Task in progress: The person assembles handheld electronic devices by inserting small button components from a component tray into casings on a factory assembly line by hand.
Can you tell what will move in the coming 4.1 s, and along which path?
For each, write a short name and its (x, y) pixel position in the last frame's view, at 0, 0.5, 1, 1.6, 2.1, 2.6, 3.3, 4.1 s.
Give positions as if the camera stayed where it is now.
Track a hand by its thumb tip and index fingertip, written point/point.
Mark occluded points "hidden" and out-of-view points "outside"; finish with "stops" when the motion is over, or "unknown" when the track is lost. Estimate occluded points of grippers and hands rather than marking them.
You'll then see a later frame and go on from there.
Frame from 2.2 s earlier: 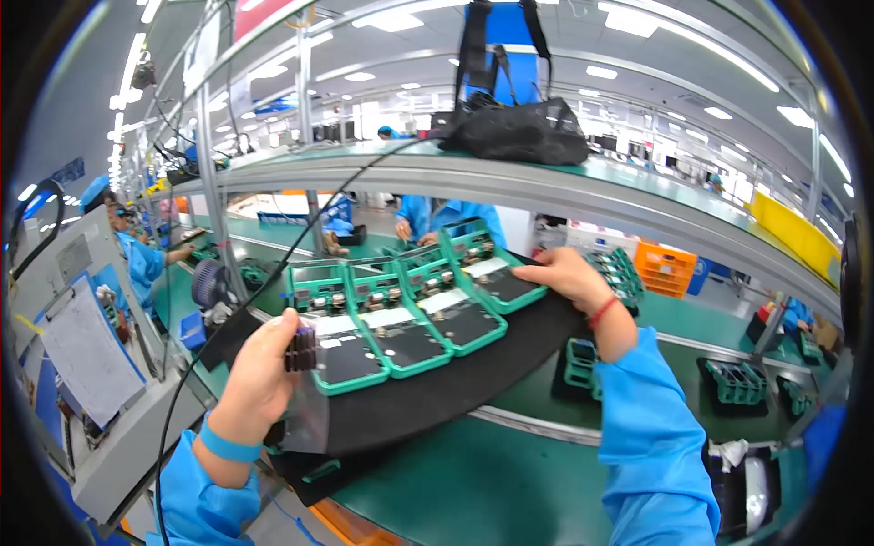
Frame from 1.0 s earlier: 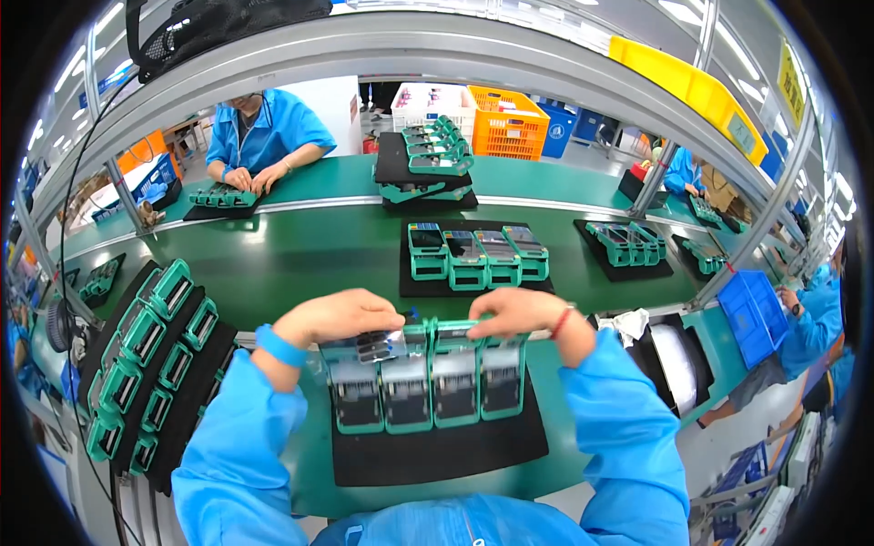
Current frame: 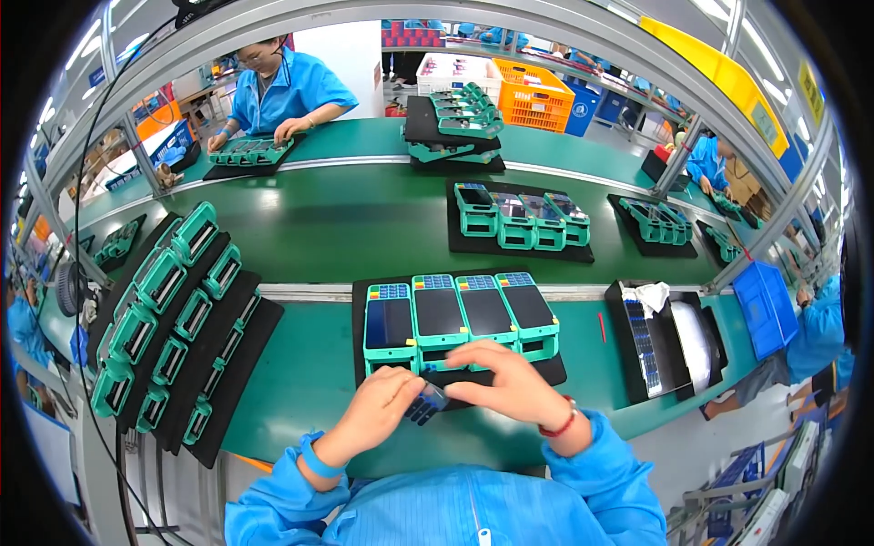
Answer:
clear sheet with a few dark adhesive parts: (426, 401) (375, 392) (384, 395) (403, 403) (427, 387) (401, 372) (405, 367) (452, 383)
left hand: (418, 383)/(422, 389) (359, 366)/(376, 381) (381, 400)/(370, 398) (389, 377)/(402, 390) (429, 384)/(418, 381) (398, 345)/(404, 345) (416, 368)/(410, 357) (443, 382)/(435, 383)
right hand: (454, 388)/(457, 369) (403, 366)/(408, 361) (409, 347)/(417, 331) (407, 382)/(412, 374) (454, 339)/(458, 332) (439, 349)/(444, 316) (426, 393)/(420, 377) (488, 339)/(493, 337)

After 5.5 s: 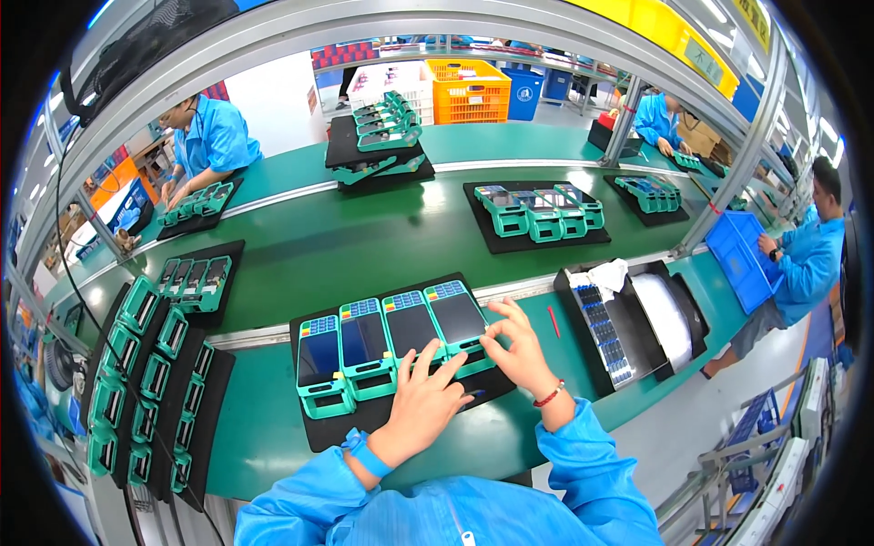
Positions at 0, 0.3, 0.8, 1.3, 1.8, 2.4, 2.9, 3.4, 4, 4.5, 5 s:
black foam tray: (202, 292) (202, 292) (202, 292) (202, 292) (204, 283) (274, 325) (387, 359) stops
green handheld terminal: (169, 278) (169, 278) (169, 278) (169, 278) (163, 272) (220, 293) (321, 336) (323, 335) (317, 336) (323, 353) (314, 352)
green handheld terminal: (184, 280) (184, 280) (184, 280) (184, 280) (138, 275) (238, 300) (368, 335) (369, 332) (367, 345) (373, 348) (361, 342)
green handheld terminal: (199, 281) (199, 281) (199, 281) (199, 281) (201, 274) (296, 298) (426, 337) (419, 327) (435, 335) (424, 337) (410, 333)
green handheld terminal: (216, 283) (216, 283) (216, 283) (216, 283) (217, 272) (330, 297) (474, 337) (463, 321) (480, 313) (464, 317) (456, 317)
clear sheet with a few dark adhesive parts: (471, 397) (419, 407) (319, 418) (281, 386) (286, 383) (282, 385) hidden hidden hidden (355, 406) (344, 411)
left hand: (462, 401)/(448, 397) (454, 398)/(440, 393) (311, 384)/(317, 389) (272, 391)/(284, 396) (278, 388)/(289, 391) (276, 389)/(282, 390) (363, 413)/(354, 405) (360, 382)/(356, 375) (312, 371)/(332, 366) (340, 404)/(343, 397) (336, 416)/(344, 414)
right hand: (483, 341)/(489, 339) (475, 339)/(483, 329) (436, 406)/(429, 428) (404, 265)/(394, 281) (239, 300)/(246, 300) (352, 332)/(361, 329) (501, 361)/(507, 332) (438, 366)/(433, 338) (479, 344)/(469, 341) (449, 387)/(474, 326) (348, 412)/(346, 398)

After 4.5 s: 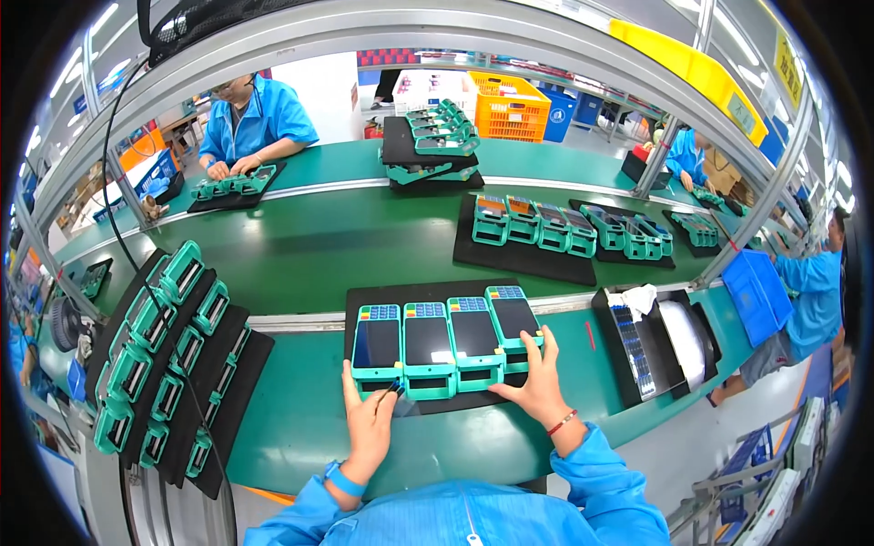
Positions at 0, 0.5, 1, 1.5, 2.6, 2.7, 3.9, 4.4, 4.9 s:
clear sheet with a few dark adhesive parts: (402, 400) (401, 403) (373, 406) (382, 410) hidden hidden (444, 428) (452, 435) hidden
left hand: (387, 397)/(390, 391) (390, 407)/(397, 406) (369, 410)/(363, 414) (377, 419)/(365, 420) (416, 416)/(407, 413) (419, 415)/(407, 413) (434, 410)/(435, 421) (460, 410)/(447, 404) (457, 407)/(440, 400)
right hand: (492, 389)/(523, 333) (407, 404)/(405, 390) (389, 368)/(391, 364) (392, 374)/(395, 371) (444, 369)/(450, 365) (443, 370)/(448, 366) (446, 391)/(447, 385) (484, 361)/(489, 353) (476, 366)/(488, 341)

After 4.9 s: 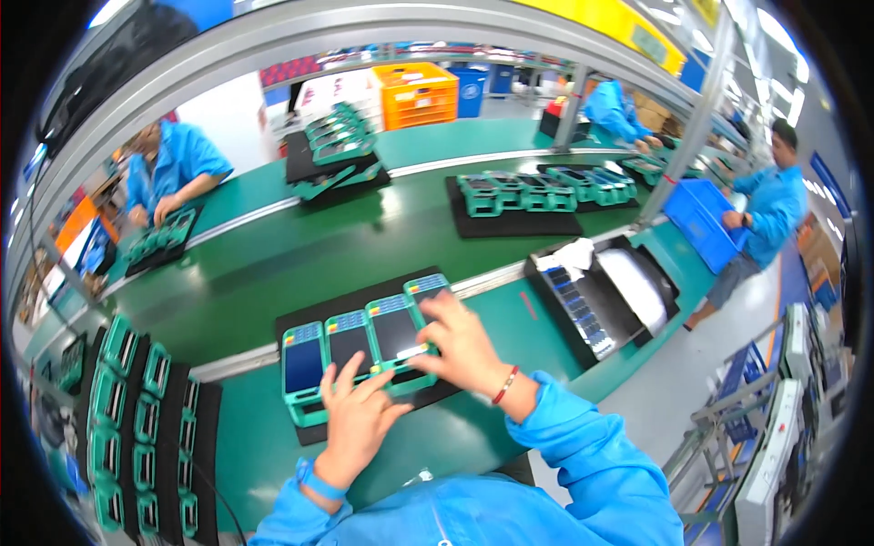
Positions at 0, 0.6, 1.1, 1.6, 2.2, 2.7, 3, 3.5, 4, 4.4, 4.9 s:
clear sheet full of dark adhesive parts: hidden (582, 324) (573, 316) (572, 317) (575, 311) (442, 374) (418, 429) (398, 443) (407, 423) (395, 417) (446, 380)
left hand: (405, 413)/(387, 410) (373, 433)/(371, 414) (392, 442)/(392, 422) (382, 441)/(382, 429) (383, 438)/(382, 426) (373, 384)/(369, 351) (388, 408)/(389, 398) (385, 432)/(397, 431) (380, 414)/(378, 404) (390, 401)/(390, 396) (441, 385)/(432, 382)
right hand: (414, 368)/(419, 340) (660, 281)/(655, 274) (573, 312)/(584, 313) (570, 312)/(581, 315) (585, 307)/(585, 300) (467, 376)/(462, 371) (405, 420)/(396, 414) (406, 449)/(394, 443) (410, 414)/(402, 397) (420, 393)/(423, 379) (453, 332)/(457, 329)

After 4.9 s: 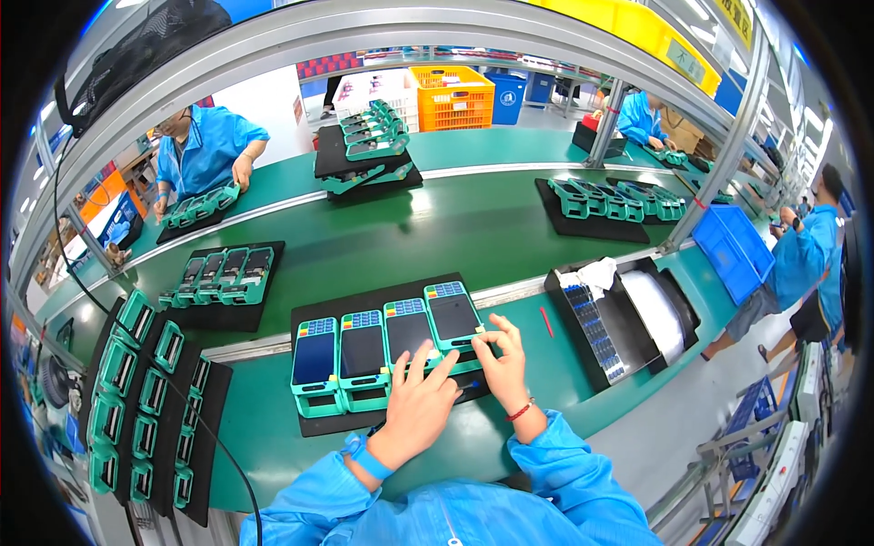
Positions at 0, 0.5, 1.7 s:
clear sheet full of dark adhesive parts: (462, 389) (464, 385) (301, 406)
left hand: (456, 393)/(447, 390) (455, 387)/(446, 382) (270, 373)/(282, 362)
right hand: (474, 341)/(479, 338) (470, 335)/(481, 314) (375, 265)/(367, 273)

